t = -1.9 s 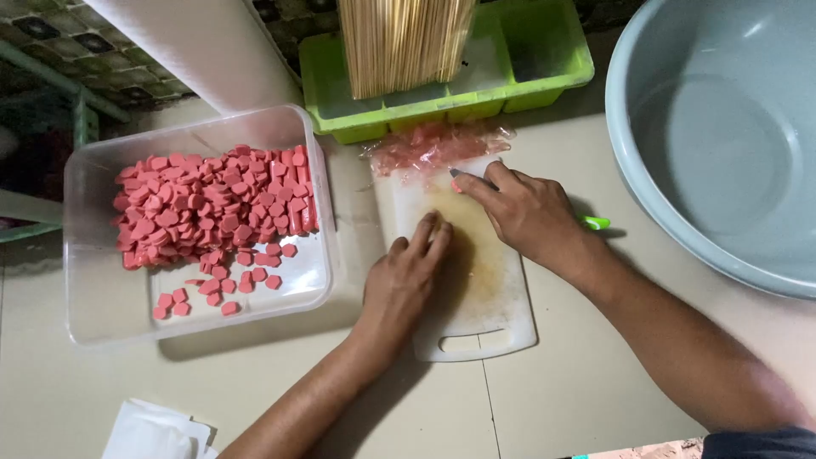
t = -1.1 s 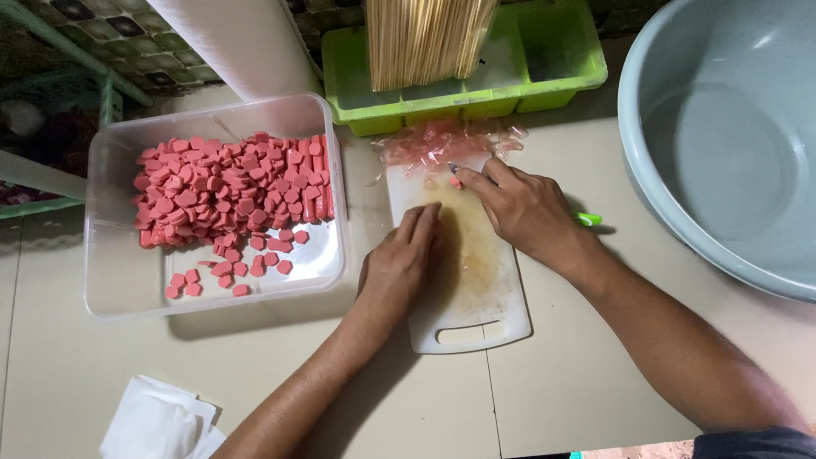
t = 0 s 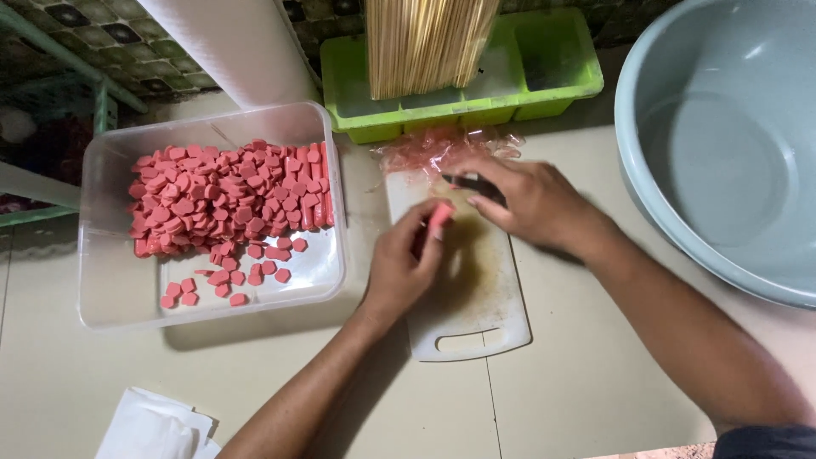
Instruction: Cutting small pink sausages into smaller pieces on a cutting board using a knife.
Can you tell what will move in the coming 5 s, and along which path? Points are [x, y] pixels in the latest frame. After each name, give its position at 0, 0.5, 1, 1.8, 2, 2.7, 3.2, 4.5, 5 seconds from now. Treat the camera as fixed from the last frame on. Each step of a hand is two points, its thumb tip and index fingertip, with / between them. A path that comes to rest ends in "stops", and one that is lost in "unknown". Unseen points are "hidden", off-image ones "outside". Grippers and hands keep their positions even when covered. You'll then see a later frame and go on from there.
small knife with green handle: [487, 190] [440, 153] [496, 161] [531, 213] [535, 229] [502, 194] [448, 166] [502, 165] [505, 150]
pink sausage stick: [439, 218] [465, 242] [413, 230] [397, 262] [400, 275] [394, 269] [386, 262] [406, 200] [423, 203]
white cutting board: [459, 261] [459, 261] [459, 261] [473, 290] [479, 310] [475, 307] [475, 307] [464, 240] [462, 238]
pile of pink plastic wrappers: [444, 150] [421, 151] [445, 153] [445, 153] [445, 153] [445, 153] [418, 155] [439, 139] [439, 139]
left hand: [441, 231]/[447, 202] [469, 262]/[469, 228] [407, 244]/[404, 230] [409, 278]/[398, 260] [412, 292]/[401, 273] [421, 284]/[403, 274] [417, 273]/[397, 263] [406, 218]/[401, 196] [436, 212]/[419, 193]
right hand: [475, 206]/[458, 175] [440, 164]/[439, 151] [491, 167]/[488, 166] [510, 242]/[509, 211] [517, 260]/[517, 228] [479, 229]/[479, 192] [455, 181]/[447, 180] [489, 174]/[492, 148] [505, 157]/[497, 133]

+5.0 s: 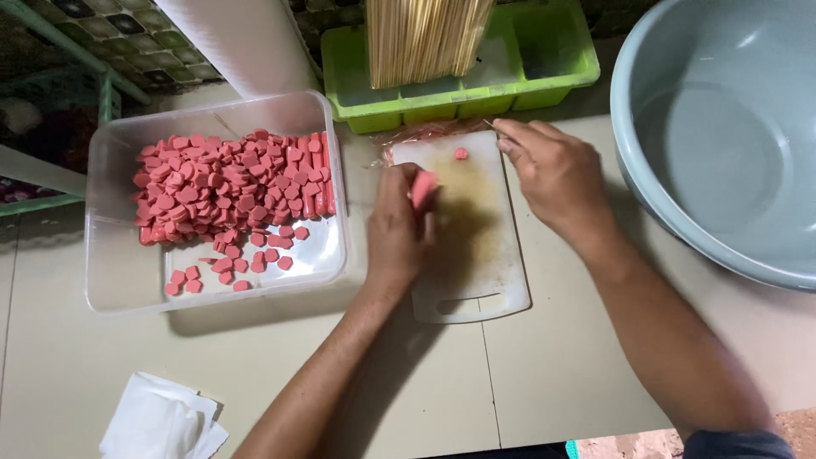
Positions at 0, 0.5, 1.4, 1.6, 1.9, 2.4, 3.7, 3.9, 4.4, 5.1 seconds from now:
small knife with green handle: [502, 136] [484, 174] [476, 217] [477, 217] [477, 218] [474, 215] [484, 178] [491, 163] [465, 150] [465, 137]
pink sausage stick: [422, 190] [440, 197] [442, 198] [441, 199] [441, 198] [441, 197] [431, 193] [428, 193] [414, 188] [429, 188]
pink sausage slice: hidden hidden hidden hidden hidden hidden [461, 166] [462, 150] [446, 151] [447, 150]
left hand: [435, 199]/[419, 180] [429, 201]/[446, 187] [435, 200]/[441, 181] [439, 205]/[439, 185] [441, 203]/[441, 186] [440, 204]/[441, 186] [422, 195]/[440, 182] [414, 195]/[439, 180] [419, 199]/[427, 169] [428, 195]/[425, 181]
right hand: [502, 143]/[495, 120] [501, 185]/[468, 149] [472, 224]/[452, 187] [471, 225]/[451, 189] [471, 225]/[452, 189] [470, 221]/[451, 186] [481, 184]/[468, 158] [481, 166]/[466, 139] [468, 164]/[447, 146] [474, 156]/[462, 135]

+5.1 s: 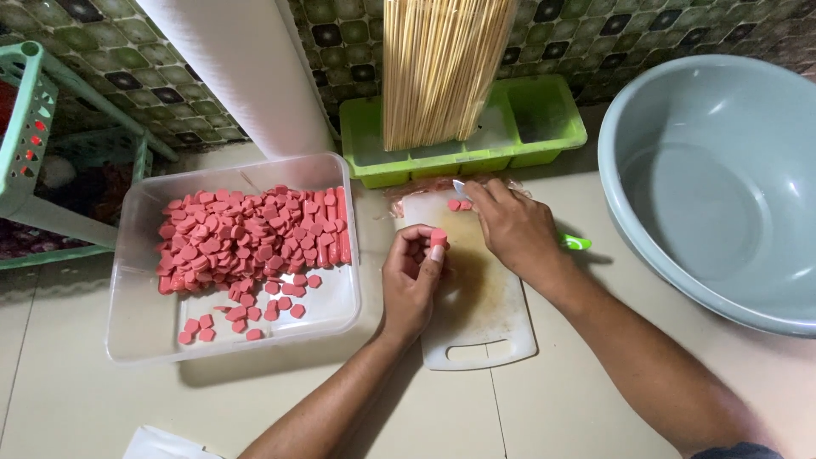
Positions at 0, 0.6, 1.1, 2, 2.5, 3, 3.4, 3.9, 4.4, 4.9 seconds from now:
small knife with green handle: [469, 193] [471, 252] [462, 256] [462, 255] [463, 255] [463, 254] [464, 253] [467, 252] [474, 250] [510, 204]
pink sausage slice: hidden hidden hidden hidden hidden hidden hidden hidden [450, 239] [489, 194]
left hand: [439, 247]/[435, 233] [434, 246]/[437, 230] [439, 248]/[440, 234] [442, 249]/[444, 236] [442, 248]/[446, 233] stops
right hand: [478, 209]/[466, 191] [481, 261]/[457, 242] [472, 266]/[448, 235] [473, 264]/[451, 240] [473, 265]/[457, 249] [474, 262]/[460, 251] [475, 261]/[459, 249] [475, 259]/[459, 249] [474, 255]/[459, 239] [506, 214]/[498, 191]

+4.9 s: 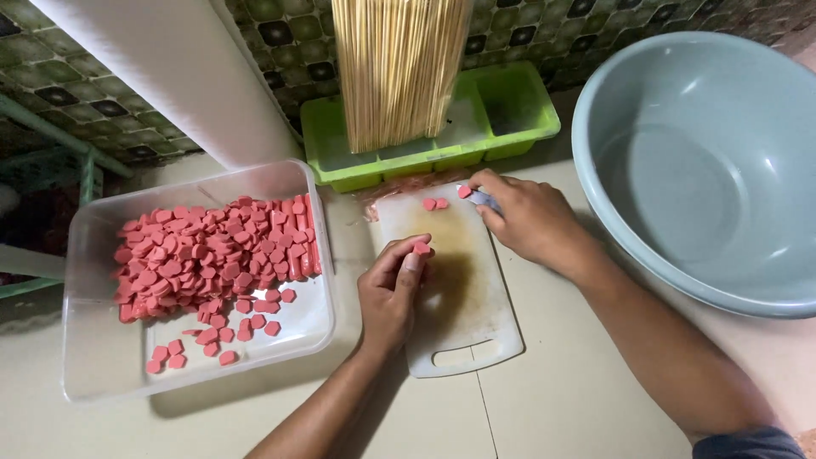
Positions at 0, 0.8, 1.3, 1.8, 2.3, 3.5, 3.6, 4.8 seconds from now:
small knife with green handle: [486, 200] [466, 195] [484, 204] [448, 265] [447, 278] [440, 272] stops
pink sausage stick: [421, 250] [416, 258] [418, 253] [416, 247] [399, 263] [420, 259] stops
pink sausage slice: [464, 191] [451, 200] stops
left hand: [414, 254]/[427, 237] [428, 260]/[426, 230] [428, 258]/[412, 230] [415, 257]/[417, 237] [399, 269]/[404, 246] [418, 268]/[418, 248] [418, 269]/[418, 248] [420, 269]/[424, 252]
right hand: [482, 211]/[473, 187] [479, 210]/[461, 196] [487, 215]/[467, 184] [448, 275]/[417, 236] [448, 290]/[418, 252] [444, 281]/[417, 253] stops

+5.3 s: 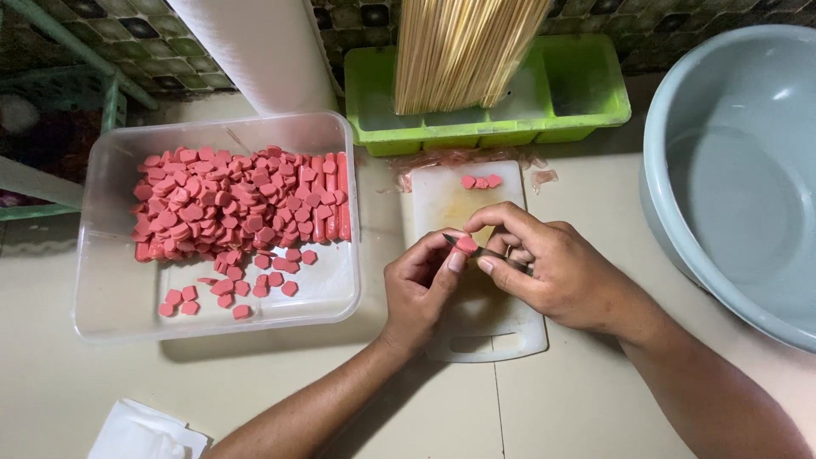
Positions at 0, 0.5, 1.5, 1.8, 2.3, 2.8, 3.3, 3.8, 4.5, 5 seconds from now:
small knife with green handle: [487, 254] [526, 215] [525, 181] [524, 178] [525, 176] [540, 197] [497, 257] [488, 258] [482, 255] [482, 254]
pink sausage stick: [463, 249] [462, 247] [461, 242] [457, 243] [453, 249] [456, 243] [454, 234] stops
pink sausage slice: [467, 244] [507, 201] [512, 179] stops
left hand: [461, 253]/[470, 240] [457, 250]/[467, 234] [452, 246]/[465, 231] [460, 248]/[465, 225] [471, 250]/[465, 217] [459, 250]/[459, 227] stops
right hand: [485, 261]/[463, 232] [521, 225]/[507, 188] [525, 193]/[514, 169] [525, 191]/[515, 172] [526, 189]/[519, 169] [538, 215]/[522, 184] [495, 274]/[482, 238] [484, 274]/[476, 254] [483, 271]/[474, 255] [484, 266]/[475, 252]

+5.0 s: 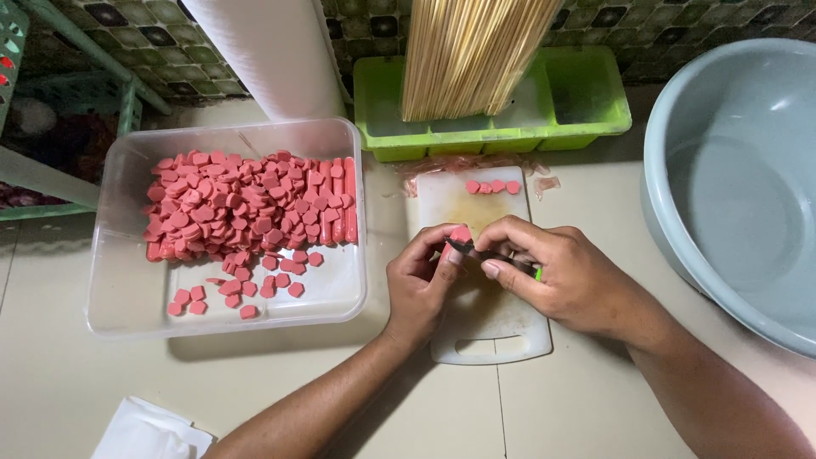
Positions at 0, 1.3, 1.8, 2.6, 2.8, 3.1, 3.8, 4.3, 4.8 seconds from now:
small knife with green handle: [487, 256] [490, 251] [491, 249] [499, 249] [506, 247] [540, 190] [483, 198] [485, 187] [464, 209]
pink sausage slice: hidden hidden hidden [464, 234] [467, 233] [513, 174] [464, 184] [456, 188] [456, 188]
left hand: [457, 248]/[463, 231] [457, 247]/[462, 233] [460, 248]/[461, 230] [458, 246]/[465, 231] [456, 245]/[463, 232] [445, 242]/[453, 225] [449, 241]/[456, 225] [447, 240]/[456, 225] [447, 241]/[449, 220]
right hand: [488, 269]/[480, 254] [486, 263]/[480, 249] [488, 258]/[471, 243] [488, 255]/[475, 235] [484, 254]/[470, 227] [533, 203]/[522, 170] [483, 207]/[470, 183] [495, 211]/[463, 190] [477, 226]/[458, 200]

